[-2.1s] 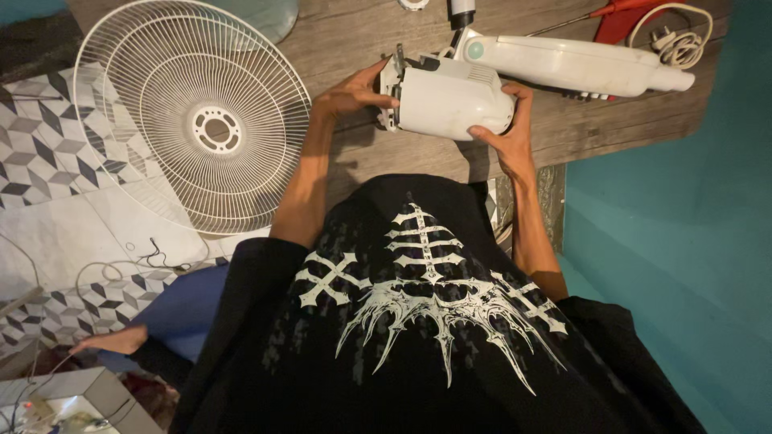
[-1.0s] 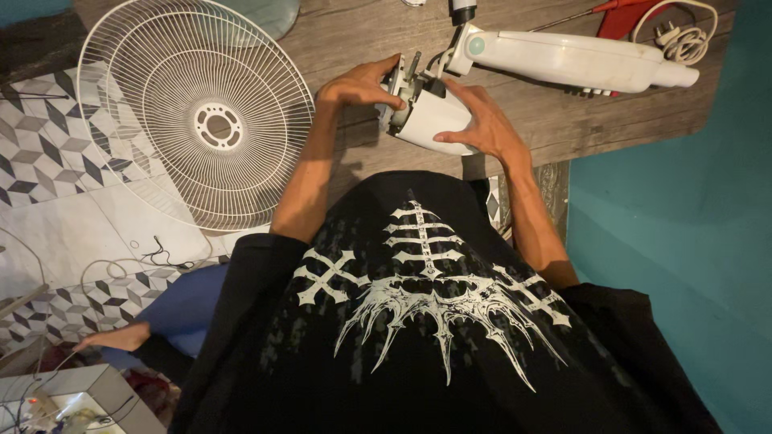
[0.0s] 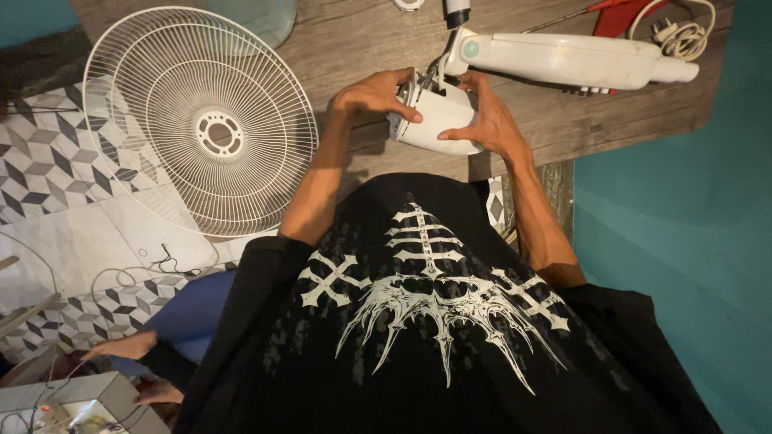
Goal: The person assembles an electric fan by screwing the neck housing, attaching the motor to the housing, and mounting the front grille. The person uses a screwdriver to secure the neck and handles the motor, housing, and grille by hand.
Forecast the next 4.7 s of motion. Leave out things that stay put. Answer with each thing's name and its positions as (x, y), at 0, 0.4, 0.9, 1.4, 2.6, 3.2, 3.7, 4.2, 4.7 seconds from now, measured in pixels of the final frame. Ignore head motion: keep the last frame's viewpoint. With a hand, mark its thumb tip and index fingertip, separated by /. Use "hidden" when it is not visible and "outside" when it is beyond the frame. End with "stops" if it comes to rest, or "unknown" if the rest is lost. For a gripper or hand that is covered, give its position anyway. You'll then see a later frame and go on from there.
long white fan neck with power cord: (572, 60) (572, 60) (572, 60) (572, 60) (575, 70) (580, 65) (580, 65) (580, 65) (591, 65)
left hand: (413, 123)/(412, 83) (417, 112)/(418, 77) (423, 120)/(414, 68) (426, 119)/(404, 72) (433, 103)/(411, 83) (434, 98)/(416, 85) (444, 95)/(430, 84) (421, 108)/(397, 75) (442, 99)/(419, 72)
right hand: (440, 139)/(463, 79) (442, 131)/(457, 84) (437, 123)/(451, 85) (430, 110)/(445, 83) (432, 101)/(432, 77) (435, 97)/(437, 79) (441, 103)/(438, 78) (421, 103)/(441, 81) (446, 98)/(445, 79)

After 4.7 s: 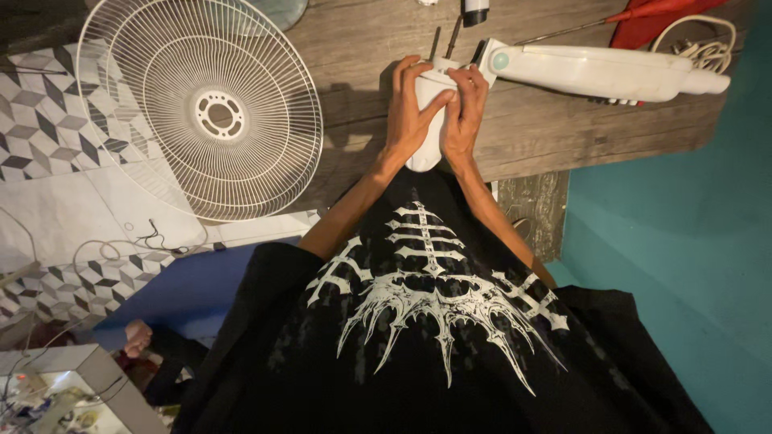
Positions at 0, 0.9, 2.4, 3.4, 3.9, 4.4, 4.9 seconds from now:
white fan motor housing: (431, 115) (446, 117) (436, 146) (434, 141) (439, 126) stops
long white fan neck with power cord: (601, 71) (617, 67) (575, 70) (568, 72) stops
left hand: (448, 96)/(427, 67) (463, 111)/(445, 62) (455, 111)/(451, 97) (428, 106)/(423, 82) (445, 107)/(435, 75) stops
right hand: (452, 95)/(452, 75) (486, 101)/(485, 86) (445, 131)/(467, 103) (460, 123)/(474, 105) (452, 110)/(461, 89) (456, 105)/(459, 92) (458, 104)/(459, 95)

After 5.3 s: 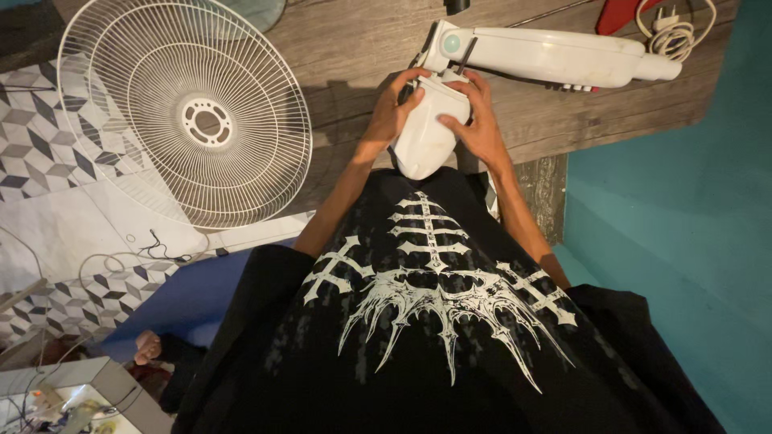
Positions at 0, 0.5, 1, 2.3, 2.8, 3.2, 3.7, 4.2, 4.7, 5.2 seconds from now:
white fan motor housing: (431, 127) (433, 122) (434, 135) (421, 147) (414, 151) (414, 149) (413, 142) (414, 138) (412, 146) (413, 149)
long white fan neck with power cord: (557, 58) (562, 55) (558, 58) (574, 61) (574, 65) (576, 68) (581, 65) (583, 58) (569, 65) (570, 68)
left hand: (423, 92)/(427, 77) (438, 88)/(419, 72) (401, 85)/(418, 84) (401, 94)/(406, 86) (373, 94)/(395, 90) (421, 112)/(413, 92) (387, 97)/(409, 80) (380, 88)/(407, 82) (391, 97)/(407, 85) (412, 110)/(415, 95)
right hand: (444, 115)/(451, 89) (439, 108)/(478, 78) (454, 113)/(468, 83) (440, 124)/(463, 84) (420, 129)/(443, 101) (422, 138)/(456, 82) (440, 123)/(468, 93) (441, 122)/(449, 102) stops

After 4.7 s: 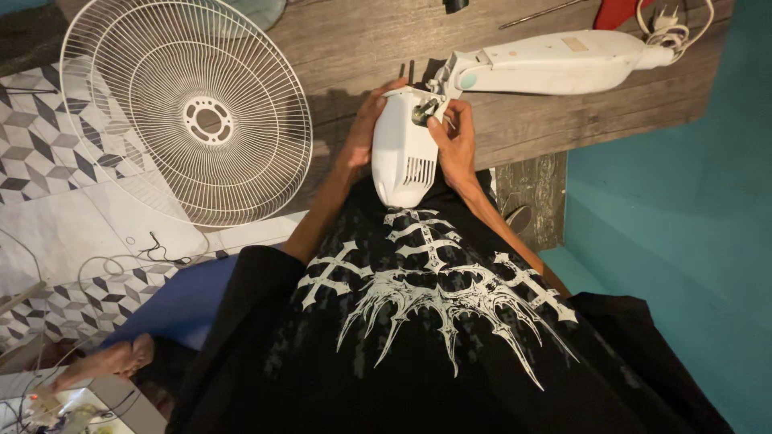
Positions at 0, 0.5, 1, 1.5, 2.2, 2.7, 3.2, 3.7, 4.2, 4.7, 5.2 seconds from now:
white fan motor housing: (407, 147) (408, 150) (407, 145) (402, 138) (416, 118) (430, 76) (429, 74) (436, 72) (432, 66) (432, 69) (445, 58)
left hand: (384, 99)/(401, 87) (405, 111)/(408, 96) (412, 111)/(406, 94) (396, 98)/(397, 81) (382, 77)/(418, 81) (384, 69)/(398, 73) (396, 93)/(389, 91) (409, 94)/(405, 84) (403, 77)/(407, 78) (400, 80)/(409, 89) (399, 96)/(392, 68)
right hand: (430, 123)/(442, 106) (434, 120)/(445, 105) (426, 123)/(445, 100) (435, 125)/(446, 98) (447, 138)/(449, 92) (480, 74)/(451, 72) (480, 68)/(462, 51) (464, 69)/(468, 41) (429, 91)/(465, 33) (415, 99)/(458, 34) (435, 83)/(478, 37)

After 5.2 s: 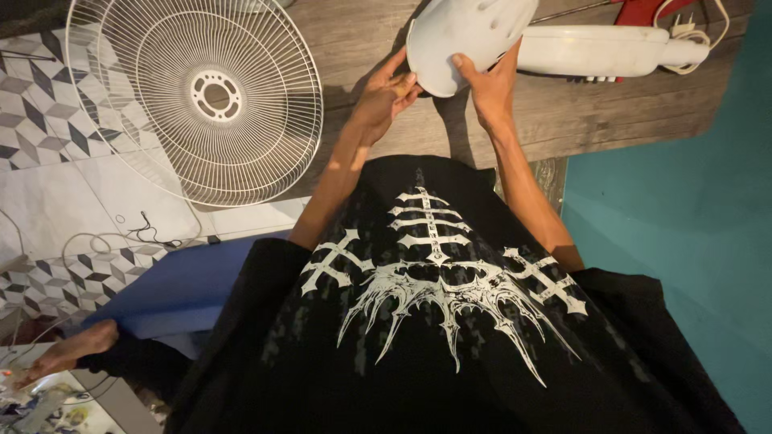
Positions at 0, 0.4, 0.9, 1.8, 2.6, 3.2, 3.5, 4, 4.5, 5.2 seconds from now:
white fan motor housing: (464, 39) (473, 34) (481, 32) (454, 75) (456, 88) (451, 97) (453, 90) (455, 94) (452, 81) (455, 73)
long white fan neck with power cord: (584, 51) (586, 51) (581, 56) (570, 68) (568, 81) (570, 88) (568, 82) (559, 95) (557, 99) (553, 102)
left hand: (415, 75)/(409, 47) (425, 73)/(411, 45) (431, 67)/(416, 44) (435, 42)/(438, 37) (436, 41)/(436, 35) (434, 60)/(430, 63) (439, 54)/(444, 42) (450, 57)/(445, 45) (431, 43)/(430, 38) (439, 31)/(441, 25)
right hand: (453, 63)/(500, 19) (466, 57)/(510, 18) (491, 40)/(506, 19) (481, 29)/(450, 81) (460, 40)/(449, 42) (466, 50)/(462, 66) (475, 49)/(467, 44) (477, 56)/(463, 47) (496, 47)/(474, 30) (498, 47)/(475, 28)

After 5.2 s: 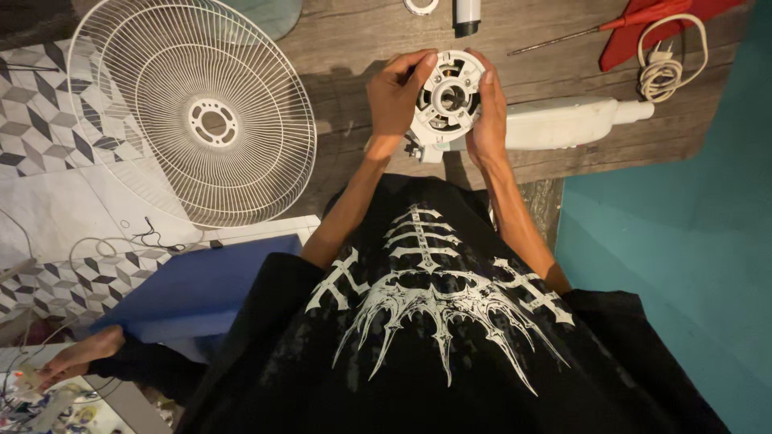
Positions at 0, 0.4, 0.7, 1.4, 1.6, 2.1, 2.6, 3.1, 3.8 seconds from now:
white fan motor housing: (449, 96) (444, 83) (443, 74) (448, 77) (443, 81) (442, 86) (446, 85) (445, 80) (442, 66)
left hand: (432, 58)/(434, 50) (419, 46)/(426, 38) (414, 39)/(423, 28) (411, 49)/(423, 25) (443, 55)/(434, 36) (467, 52)/(460, 42) (465, 34)/(458, 33) (456, 30)/(449, 28) (432, 18)/(428, 25)
right hand: (491, 71)/(468, 51) (493, 62)/(469, 39) (479, 90)/(474, 51) (471, 88)/(478, 53) (472, 82)/(473, 51) (471, 78)/(470, 54) (492, 79)/(473, 54) (441, 132)/(480, 69) (451, 119)/(477, 64)

